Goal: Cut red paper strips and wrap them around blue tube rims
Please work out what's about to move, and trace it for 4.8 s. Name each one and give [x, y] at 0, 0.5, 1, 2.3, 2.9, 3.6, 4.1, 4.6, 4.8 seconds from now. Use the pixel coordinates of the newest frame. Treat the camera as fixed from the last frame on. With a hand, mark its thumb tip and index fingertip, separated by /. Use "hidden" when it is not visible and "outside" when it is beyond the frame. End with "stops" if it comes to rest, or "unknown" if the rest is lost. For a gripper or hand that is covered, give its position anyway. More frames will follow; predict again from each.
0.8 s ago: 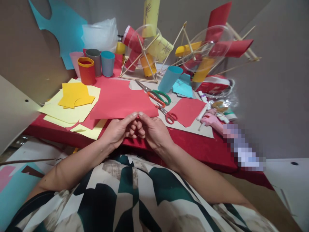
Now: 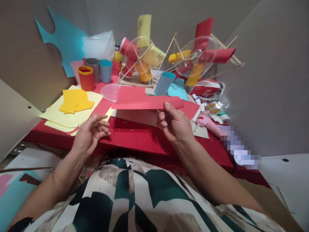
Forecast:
large red paper sheet: [142, 100] [137, 105] [142, 105] [139, 107] [140, 108] [132, 106] [122, 105] [125, 112] [125, 113]
left hand: [100, 115]/[106, 120] [125, 115]/[125, 129] [118, 120]/[114, 119] [130, 127]/[121, 129] [132, 124]/[130, 127] [128, 125]/[123, 136] [117, 124]/[109, 136] [116, 152]/[119, 141] [136, 156]/[143, 138]
right hand: [163, 101]/[164, 114] [154, 113]/[155, 125] [159, 111]/[160, 125] [138, 118]/[138, 134] [139, 118]/[140, 135] [149, 112]/[150, 125] [159, 110]/[156, 107] [145, 123]/[151, 133] [144, 127]/[149, 135]

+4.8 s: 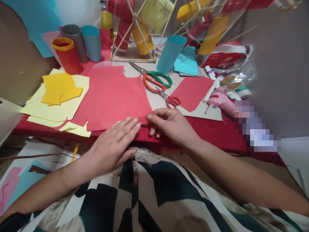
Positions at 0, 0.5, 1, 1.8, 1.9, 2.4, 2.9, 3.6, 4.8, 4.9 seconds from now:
large red paper sheet: [116, 100] [118, 100] [116, 99] [116, 99] [116, 99] [116, 99] [116, 99] [116, 99] [120, 65] [121, 67]
small red-handled scissors: [169, 99] [169, 99] [169, 99] [169, 99] [169, 99] [169, 99] [168, 99] [179, 89] [186, 45] [182, 54]
left hand: [134, 149]/[141, 128] [135, 149]/[142, 127] [133, 147]/[141, 127] [105, 144]/[102, 124] [112, 146]/[106, 123] [109, 142]/[108, 124] [98, 143]/[102, 131] [94, 139]/[101, 134] [162, 102]/[174, 95] [162, 96]/[172, 78]
right hand: [142, 116]/[149, 124] [146, 142]/[141, 122] [143, 146]/[138, 124] [146, 145]/[140, 125] [142, 147]/[138, 124] [146, 147]/[141, 126] [169, 87]/[171, 91] [171, 100]/[175, 102] [165, 52]/[167, 62] [161, 59]/[165, 64]

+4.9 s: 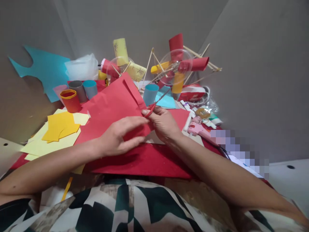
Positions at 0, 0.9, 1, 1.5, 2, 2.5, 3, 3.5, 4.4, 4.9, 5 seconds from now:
large red paper sheet: [113, 111] [125, 117] [124, 123] [127, 129] [125, 128] [125, 129] [125, 129] [126, 129] [123, 129] stops
small red-handled scissors: [153, 107] [166, 143] [149, 161] [143, 182] [153, 190] [151, 183] stops
left hand: [144, 137]/[148, 123] [111, 113]/[108, 112] [106, 127]/[103, 128] [114, 145]/[110, 145] [113, 145]/[105, 150] [115, 145]/[111, 146] [116, 146]/[110, 149] [116, 146]/[114, 145] [127, 165]/[125, 158] [127, 165]/[114, 168] [128, 166]/[120, 166]
right hand: [140, 110]/[145, 110] [153, 153]/[156, 163] [142, 171]/[152, 185] [133, 195]/[151, 208] [149, 191]/[162, 219] [142, 184]/[156, 209] [144, 185]/[155, 208] [143, 186]/[158, 208] [142, 188]/[158, 208] [142, 188]/[161, 208] [142, 188]/[159, 209]

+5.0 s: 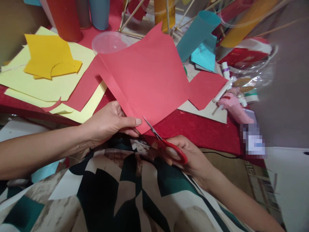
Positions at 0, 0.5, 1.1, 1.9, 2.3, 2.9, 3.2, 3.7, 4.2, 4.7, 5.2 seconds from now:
large red paper sheet: [146, 77] [149, 84] [151, 86] [149, 80] [150, 82] [149, 88] [149, 82] [152, 90] [152, 80] [154, 85] [157, 83]
small red-handled scissors: [163, 142] [162, 143] [163, 143] [186, 150] [166, 139] [161, 138] [158, 138] [166, 143] [166, 137] [166, 132] [170, 128]
left hand: [147, 124]/[138, 122] [148, 125]/[145, 121] [148, 125]/[144, 118] [146, 118]/[139, 106] [142, 117]/[138, 110] [142, 119]/[142, 110] [141, 119]/[142, 113] [135, 111]/[136, 105] [142, 112]/[137, 102] [135, 105]/[137, 101] [138, 105]/[138, 101]
right hand: [164, 148]/[171, 165] [161, 149]/[172, 165] [162, 148]/[172, 166] [188, 153]/[191, 180] [170, 141]/[176, 168] [160, 141]/[169, 163] [153, 143]/[170, 160] [163, 143]/[173, 167] unknown

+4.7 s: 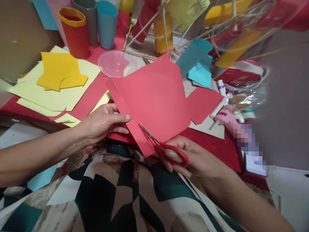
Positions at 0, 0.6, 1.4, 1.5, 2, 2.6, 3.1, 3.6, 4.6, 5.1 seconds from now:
large red paper sheet: [152, 102] [155, 101] [155, 104] [155, 104] [155, 107] [152, 106] [146, 103] [144, 106] hidden hidden
small red-handled scissors: [162, 146] [165, 143] [160, 145] [159, 144] [159, 147] [159, 147] [155, 146] [155, 148] [147, 132] [172, 113]
left hand: [134, 119]/[136, 114] [137, 119]/[137, 115] [140, 120]/[141, 115] [140, 120]/[141, 115] [139, 122]/[140, 117] [139, 124]/[139, 117] [139, 125]/[137, 117] [130, 117]/[131, 121] unknown
right hand: [164, 148]/[168, 172] [169, 145]/[169, 170] [159, 149]/[158, 169] [158, 148]/[157, 168] [158, 151]/[162, 169] [158, 155]/[161, 172] [158, 153]/[155, 172] [152, 151]/[153, 173] [148, 143]/[150, 154] [181, 134]/[173, 132]

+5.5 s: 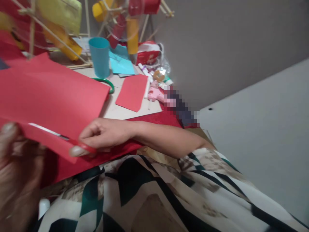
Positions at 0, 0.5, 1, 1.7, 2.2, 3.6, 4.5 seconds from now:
large red paper sheet: hidden [43, 113] [43, 113] [45, 119] [34, 115] [26, 119] [30, 113]
small red-handled scissors: [71, 141] [79, 141] [77, 148] [76, 145] [78, 149] [79, 147] [77, 150]
right hand: [71, 159]/[98, 152] [68, 145]/[95, 160] [62, 146]/[102, 153] [65, 150]/[96, 164] [65, 163]/[98, 161] [68, 163]/[101, 152] [66, 165]/[100, 156]

